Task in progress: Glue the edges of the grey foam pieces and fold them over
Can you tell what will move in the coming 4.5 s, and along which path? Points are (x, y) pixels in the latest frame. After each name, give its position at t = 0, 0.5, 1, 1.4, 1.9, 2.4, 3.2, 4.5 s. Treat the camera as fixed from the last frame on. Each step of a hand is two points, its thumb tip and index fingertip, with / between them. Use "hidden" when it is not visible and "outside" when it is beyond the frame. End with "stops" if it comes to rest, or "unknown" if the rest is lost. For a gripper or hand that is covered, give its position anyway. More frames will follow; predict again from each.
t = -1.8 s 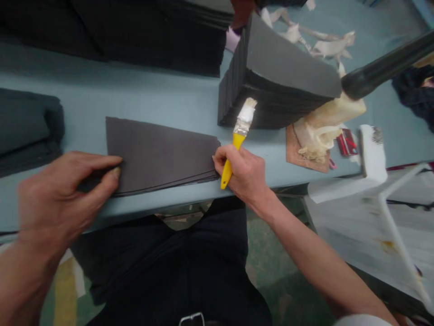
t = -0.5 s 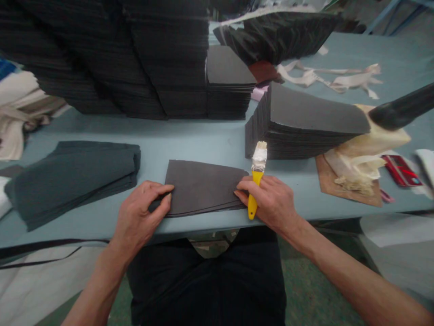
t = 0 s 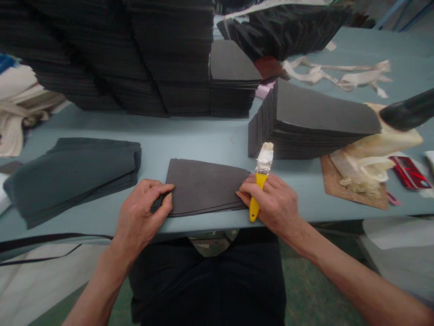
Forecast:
yellow-handled glue brush: (260, 180) (250, 182) (251, 182) (254, 180) (227, 177) (234, 180) (281, 197) (287, 203)
grey tapered foam piece: (205, 186) (203, 186) (213, 185) (217, 185) (208, 182) (211, 182) (214, 181) (219, 186)
left hand: (168, 195)/(173, 187) (167, 194)/(175, 187) (207, 189)/(210, 172) (212, 189)/(213, 176) (211, 188)/(214, 176) (211, 187)/(212, 169) (225, 201)/(219, 158) (230, 197)/(224, 162)
right hand: (239, 187)/(243, 192) (239, 190)/(233, 190) (238, 189)/(234, 190) (241, 189)/(236, 189) (216, 187)/(209, 186) (226, 190)/(216, 187) (257, 204)/(258, 200) (253, 210)/(261, 208)

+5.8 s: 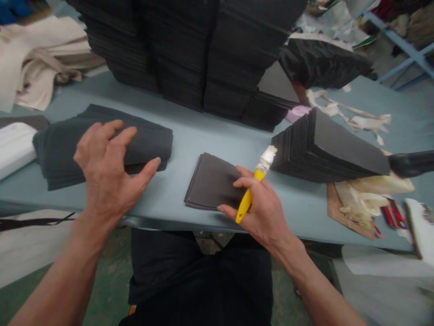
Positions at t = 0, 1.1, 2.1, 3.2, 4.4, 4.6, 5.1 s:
yellow-handled glue brush: (258, 179) (237, 162) (281, 194) (277, 184) (210, 159) (245, 165) (289, 185)
dark green-grey fabric piece: (102, 140) (102, 140) (102, 140) (106, 143) (168, 169) (187, 173) (222, 182)
left hand: (155, 158)/(138, 132) (193, 204)/(187, 175) (193, 204)/(193, 183) (162, 164)/(156, 148) (126, 180)/(128, 166) (136, 188)/(147, 176) (179, 192)/(187, 187)
right hand: (221, 202)/(235, 187) (213, 181)/(220, 167) (246, 198)/(259, 189) (232, 195)/(244, 190) (196, 177)/(183, 174) (227, 184)/(218, 178) (268, 198)/(263, 191)

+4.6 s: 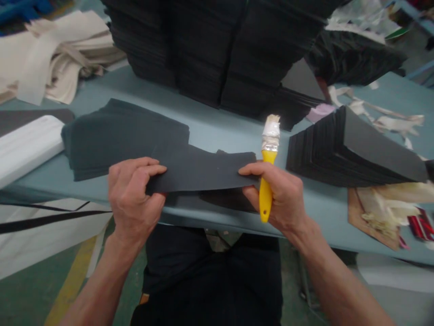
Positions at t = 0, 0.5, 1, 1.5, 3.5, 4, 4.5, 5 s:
yellow-handled glue brush: (269, 164) (311, 187) (309, 191) (311, 194) (317, 199) (317, 201) (321, 205) (323, 207)
dark green-grey fabric piece: (198, 169) (247, 184) (251, 186) (248, 184) (251, 183) (259, 184) (254, 185) (254, 186)
left hand: (155, 182)/(166, 171) (195, 188)/(203, 184) (192, 186)/(204, 176) (202, 199)/(207, 176) (201, 197)/(203, 179) unknown
right hand: (247, 183)/(239, 176) (287, 199)/(282, 192) (284, 202)/(280, 195) (284, 205)/(280, 197) (291, 201)/(290, 202) (292, 202)/(289, 201) (292, 205)/(292, 205) (291, 207)/(292, 206)

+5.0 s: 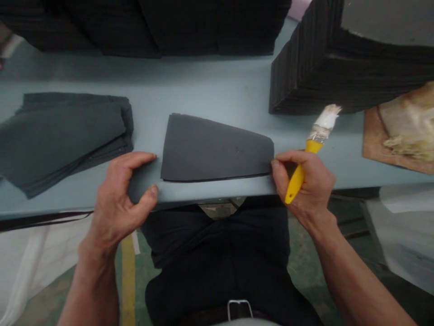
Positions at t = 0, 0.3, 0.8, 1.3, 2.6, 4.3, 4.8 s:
left hand: (152, 184)/(154, 158) (162, 182)/(156, 160) (168, 180)/(156, 160) (168, 178)/(159, 161) (172, 177)/(159, 160) unknown
right hand: (273, 162)/(275, 161) (272, 161)/(274, 160) (271, 161)/(274, 159) (272, 160)/(274, 158) (259, 171)/(271, 160) (258, 166)/(276, 155) (260, 165)/(276, 155)

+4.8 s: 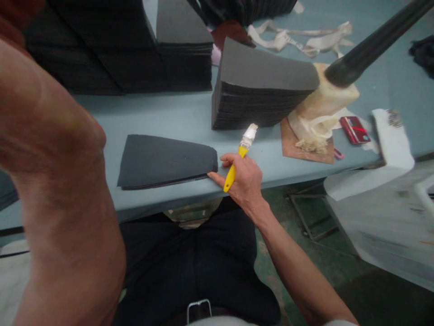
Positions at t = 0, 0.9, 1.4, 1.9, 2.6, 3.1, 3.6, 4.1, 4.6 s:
yellow-handled glue brush: (241, 156) (367, 150) (419, 39) (319, 26) (301, 9) (287, 24) (287, 20) (334, 18) (393, 25)
right hand: (208, 170)/(220, 161) (334, 152)/(326, 129) outside/(362, 49) outside/(298, 39) outside/(268, 34) outside/(263, 45) outside/(258, 42) outside/(298, 41) outside/(355, 45)

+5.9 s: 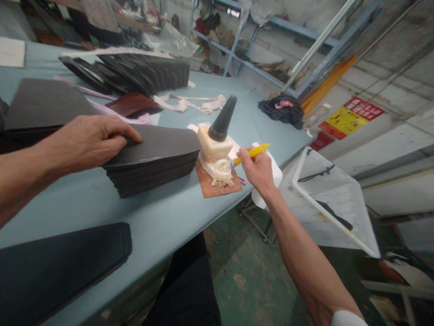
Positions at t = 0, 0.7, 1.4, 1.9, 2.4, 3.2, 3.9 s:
yellow-handled glue brush: (247, 156) (248, 159) (245, 152) (252, 154) (246, 146) (118, 137) (156, 136)
left hand: (122, 141)/(138, 143) (122, 143)/(137, 144) (124, 142)/(139, 142) (122, 143)/(141, 143) (115, 143)/(142, 147) stops
right hand: (241, 148)/(238, 160) (243, 149)/(241, 162) (240, 147)/(238, 159) (246, 147)/(244, 160) (237, 131)/(238, 148) (75, 106)/(118, 143) (125, 111)/(151, 141)

